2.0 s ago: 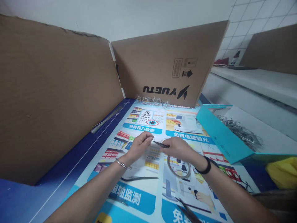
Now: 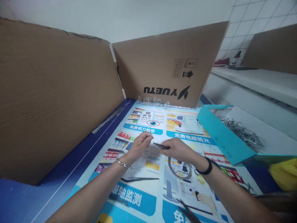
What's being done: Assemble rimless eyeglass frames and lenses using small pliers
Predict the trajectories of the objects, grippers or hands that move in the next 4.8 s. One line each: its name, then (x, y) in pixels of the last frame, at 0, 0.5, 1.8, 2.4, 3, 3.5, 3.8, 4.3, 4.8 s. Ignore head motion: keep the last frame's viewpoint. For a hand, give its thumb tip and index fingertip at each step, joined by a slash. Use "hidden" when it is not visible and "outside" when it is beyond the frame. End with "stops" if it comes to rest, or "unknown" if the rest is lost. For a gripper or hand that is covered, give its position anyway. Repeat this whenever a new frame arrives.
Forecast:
small yellow-handled pliers: (164, 147) (164, 145) (170, 137) (191, 141) (202, 197) (216, 201) (192, 166) (173, 163) (167, 159)
thin wire eyeglass frame piece: (152, 146) (153, 143) (152, 146) (146, 141) (153, 145) (161, 153) (160, 154) (154, 156) (152, 153)
left hand: (151, 137)/(152, 140) (155, 141)/(152, 138) (151, 138)/(153, 140) (144, 132)/(147, 134) (148, 136)/(151, 136) (160, 141)/(161, 144) (157, 142)/(159, 144) (149, 146)/(153, 146) (150, 146)/(154, 146)
right hand: (162, 151)/(169, 154) (161, 147)/(168, 153) (165, 139)/(169, 139) (194, 129)/(182, 132) (202, 187)/(190, 179) (220, 188)/(202, 178) (186, 169)/(182, 172) (173, 167)/(167, 160) (167, 162)/(163, 157)

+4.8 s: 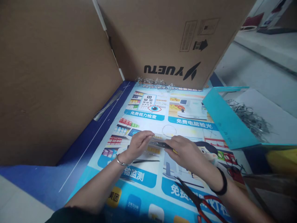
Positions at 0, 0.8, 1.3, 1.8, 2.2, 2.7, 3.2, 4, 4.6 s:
small yellow-handled pliers: (167, 147) (169, 150) (169, 150) (170, 149) (171, 151) (170, 152) (170, 153) stops
thin wire eyeglass frame piece: (153, 143) (155, 148) (156, 148) (156, 147) (156, 149) (156, 150) (156, 151) stops
left hand: (151, 136)/(155, 136) (153, 142)/(157, 143) (157, 143)/(157, 144) (155, 141)/(156, 144) (157, 143)/(157, 146) (157, 145)/(157, 147) (157, 147)/(158, 150) stops
right hand: (167, 149)/(164, 144) (171, 153)/(164, 147) (171, 152)/(164, 148) (171, 152)/(165, 149) (171, 153)/(164, 151) (169, 156)/(167, 156) (167, 157)/(170, 161) (169, 159)/(169, 161) (167, 160)/(170, 164)

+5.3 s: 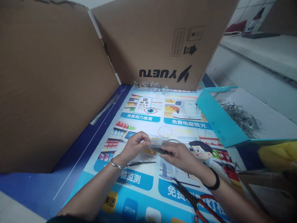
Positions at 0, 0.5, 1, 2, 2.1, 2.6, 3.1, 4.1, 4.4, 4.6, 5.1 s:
thin wire eyeglass frame piece: (149, 151) (149, 151) (151, 148) (152, 148) (152, 148) (152, 147) stops
right hand: (161, 155)/(160, 155) (163, 153)/(160, 152) (164, 150)/(160, 148) (167, 149)/(165, 148) (167, 149)/(165, 147) (169, 148)/(166, 146) (167, 148)/(165, 146) (164, 149)/(162, 147) (164, 149)/(162, 147) (166, 149)/(164, 146) (168, 148)/(165, 146)

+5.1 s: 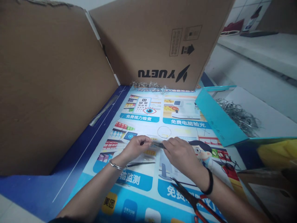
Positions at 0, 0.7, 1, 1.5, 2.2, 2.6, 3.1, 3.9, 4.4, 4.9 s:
left hand: (151, 143)/(152, 144) (150, 144)/(152, 146) (151, 144)/(151, 147) (150, 139)/(151, 141) (147, 138)/(150, 141) (147, 139)/(149, 142) (149, 141)/(151, 144) stops
right hand: (167, 148)/(164, 146) (165, 149)/(164, 148) (164, 149)/(163, 149) (164, 149)/(161, 147) (162, 150)/(160, 150) (162, 151)/(162, 153) (162, 152)/(160, 152) (162, 150)/(163, 155) (164, 149)/(163, 150) (167, 147)/(165, 145)

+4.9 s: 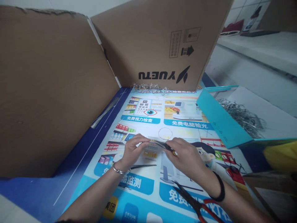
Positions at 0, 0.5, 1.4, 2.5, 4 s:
left hand: (148, 143)/(150, 142) (150, 145)/(153, 144) (147, 147)/(149, 148) (152, 149)/(152, 151) (151, 145)/(152, 148)
right hand: (168, 149)/(166, 147) (162, 150)/(163, 153) (166, 149)/(165, 149) (168, 150)/(166, 149) (167, 153)/(167, 155)

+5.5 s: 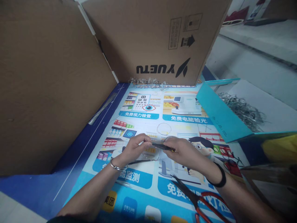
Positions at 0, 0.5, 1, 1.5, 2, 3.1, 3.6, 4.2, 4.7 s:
small yellow-handled pliers: (165, 147) (165, 146) (166, 142) (163, 148) (164, 146) (167, 139) (163, 144) (162, 147) (162, 145)
thin wire eyeglass frame piece: (151, 148) (152, 148) (152, 144) (156, 152) (156, 150) (153, 142) (145, 142) (146, 144) (147, 143)
left hand: (151, 142)/(150, 146) (150, 142)/(150, 145) (147, 138)/(149, 143) (154, 148)/(156, 151) (154, 146)/(156, 149) (147, 139)/(150, 139) (138, 142)/(141, 141) (140, 143)/(143, 142) (142, 142)/(145, 140)
right hand: (167, 149)/(165, 152) (167, 148)/(164, 150) (167, 144)/(169, 149) (159, 151)/(168, 155) (159, 148)/(165, 153) (162, 142)/(159, 139) (161, 147)/(157, 143) (161, 148)/(158, 144) (162, 147)/(160, 143)

